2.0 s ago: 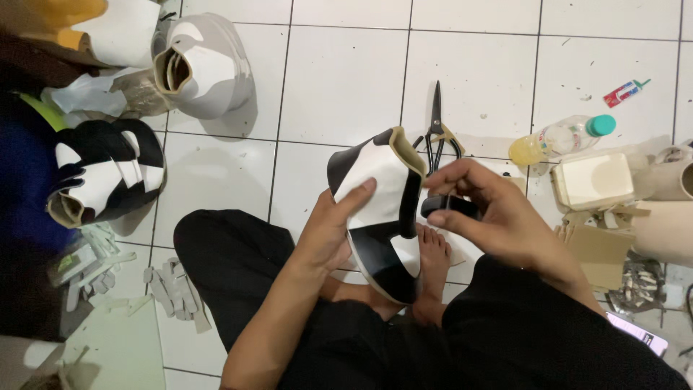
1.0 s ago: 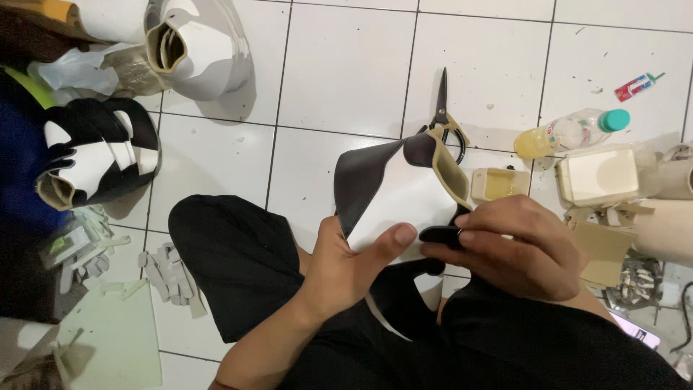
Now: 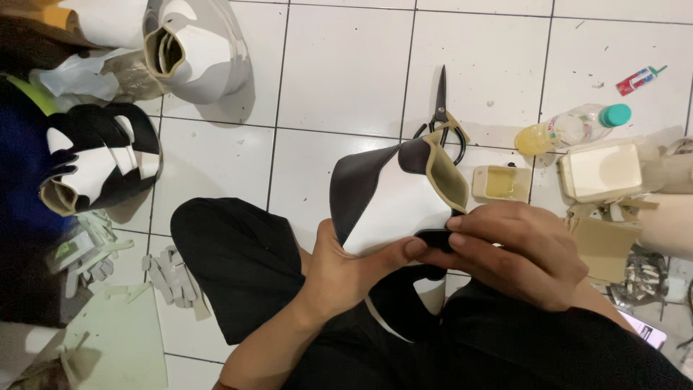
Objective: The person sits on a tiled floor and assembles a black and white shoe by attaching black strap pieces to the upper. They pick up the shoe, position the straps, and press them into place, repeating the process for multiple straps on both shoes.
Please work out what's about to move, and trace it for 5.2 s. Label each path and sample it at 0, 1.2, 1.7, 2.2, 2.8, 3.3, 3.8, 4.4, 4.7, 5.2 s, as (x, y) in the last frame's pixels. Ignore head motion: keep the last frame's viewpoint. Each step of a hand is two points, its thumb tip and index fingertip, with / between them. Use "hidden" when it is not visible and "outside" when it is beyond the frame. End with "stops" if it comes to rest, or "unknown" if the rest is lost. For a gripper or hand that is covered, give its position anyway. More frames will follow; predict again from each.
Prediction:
black and white shoe upper: (395, 217) (385, 216) (384, 206) (385, 208) (376, 216) (374, 195) (343, 128) (262, 181) (286, 199) (335, 211)
black strap piece: (439, 238) (455, 210) (447, 211) (447, 210) (427, 197) (427, 199) (394, 124) (265, 126) (304, 138) (368, 158)
black strap piece: hidden hidden hidden hidden hidden hidden (332, 219) (344, 190) (371, 188) (431, 197)
left hand: (420, 249)/(417, 223) (396, 219)/(382, 195) (403, 216)/(399, 216) (399, 200)/(381, 234) (384, 201)/(378, 171) (399, 211)/(391, 198) (371, 159)/(366, 129) (228, 162)/(234, 151) (251, 165)/(263, 154) (325, 199)/(333, 173)
right hand: (430, 261)/(452, 241) (461, 223)/(474, 202) (419, 228)/(437, 229) (405, 217)/(421, 220) (436, 218)/(433, 190) (412, 231)/(416, 189) (360, 136)/(371, 131) (332, 193)/(358, 192) (360, 181)/(361, 184) (429, 213)/(409, 194)

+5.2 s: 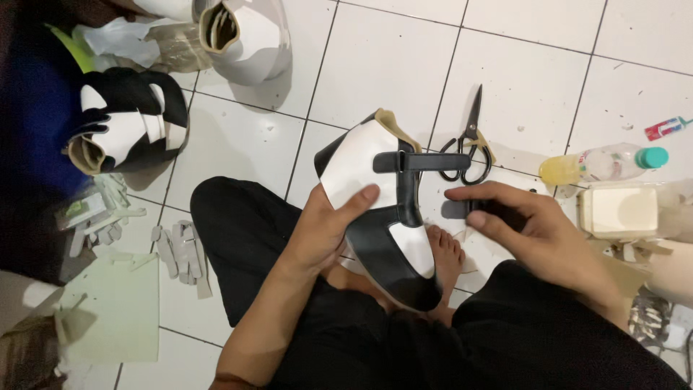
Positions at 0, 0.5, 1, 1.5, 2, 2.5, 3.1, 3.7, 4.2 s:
black and white shoe upper: (379, 208) (397, 222) (400, 222) (400, 221) (395, 221) (388, 222) (391, 200) (401, 204) (424, 202)
black strap piece: (421, 161) (450, 190) (460, 198) (460, 198) (454, 196) (444, 192) (443, 182) (426, 187) (413, 252)
black strap piece: (474, 208) (445, 222) (443, 236) (443, 233) (442, 230) (460, 224) (461, 206) (435, 202) (453, 230)
left hand: (375, 195)/(380, 172) (404, 240)/(412, 206) (409, 250)/(389, 262) (410, 245)/(405, 250) (411, 247)/(384, 257) (410, 230)/(410, 210) (420, 218)/(402, 191) (382, 206)/(387, 175) (353, 198)/(374, 193)
right hand: (472, 223)/(452, 202) (435, 239)/(438, 218) (439, 248)/(443, 227) (441, 246)/(446, 224) (439, 244)/(439, 221) (453, 243)/(465, 224) (446, 212)/(459, 202) (461, 210)/(470, 186) (472, 233)/(480, 221)

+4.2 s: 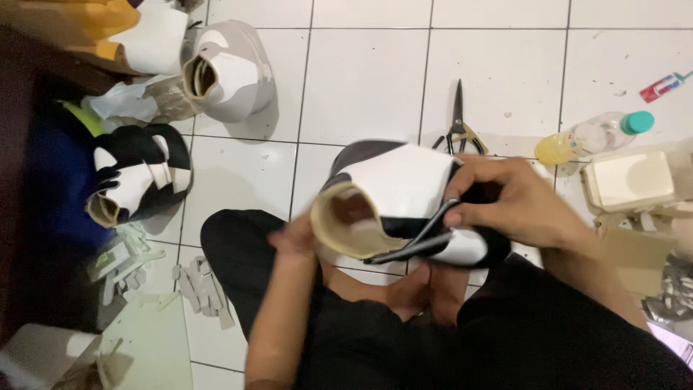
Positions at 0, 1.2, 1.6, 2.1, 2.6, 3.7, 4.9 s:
black and white shoe upper: (401, 204) (402, 187) (410, 182) (418, 182) (422, 186) (400, 155) (383, 150)
black strap piece: (403, 253) hidden hidden hidden hidden hidden (458, 133)
black strap piece: (431, 226) (429, 224) (451, 228) (449, 228) (440, 237) (421, 206) (434, 174)
left hand: (336, 211)/(357, 203) (401, 212)/(360, 246) (404, 210)/(355, 240) (405, 209)/(350, 229) (413, 222)/(354, 253) (399, 233)/(408, 233) (389, 202)/(388, 167)
right hand: (446, 227)/(452, 214) (434, 254)/(435, 242) (467, 252)/(462, 245) (458, 256)/(455, 245) (427, 290)/(431, 255) (433, 252)/(420, 218) (452, 196)/(466, 186)

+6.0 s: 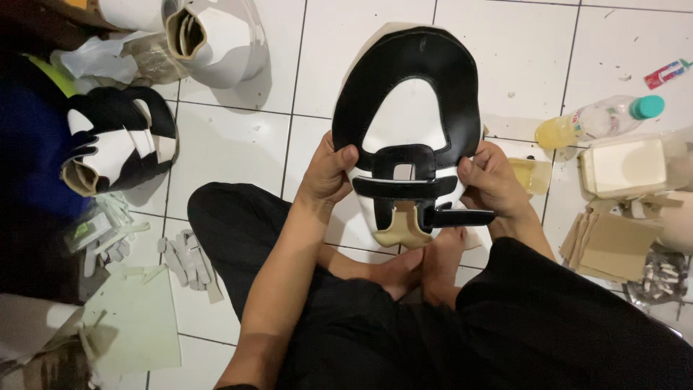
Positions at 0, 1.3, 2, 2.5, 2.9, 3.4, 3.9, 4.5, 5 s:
black and white shoe upper: (407, 135) (397, 150) (414, 163) (415, 164) (410, 161) (393, 131) (419, 162) (398, 169) (372, 165)
black strap piece: (460, 218) (487, 171) (438, 232) (444, 232) (440, 231) (426, 204) (407, 227) (403, 227) (359, 173)
black strap piece: (405, 187) (421, 150) (434, 194) (441, 195) (437, 192) (417, 166) (411, 197) (402, 200) (368, 154)
left hand: (368, 151)/(369, 147) (369, 211)/(385, 163) (409, 256)/(402, 243) (408, 240)/(411, 242) (409, 245)/(413, 250) (383, 214)/(387, 172) (380, 156)/(390, 172) (343, 166)/(372, 146) (356, 226)/(332, 191)
right hand: (454, 162)/(445, 160) (478, 184)/(490, 167) (443, 250)/(442, 230) (452, 253)/(448, 237) (446, 251)/(442, 237) (528, 159)/(520, 105) (458, 188)/(424, 182) (454, 166)/(431, 163) (410, 158)/(391, 153)

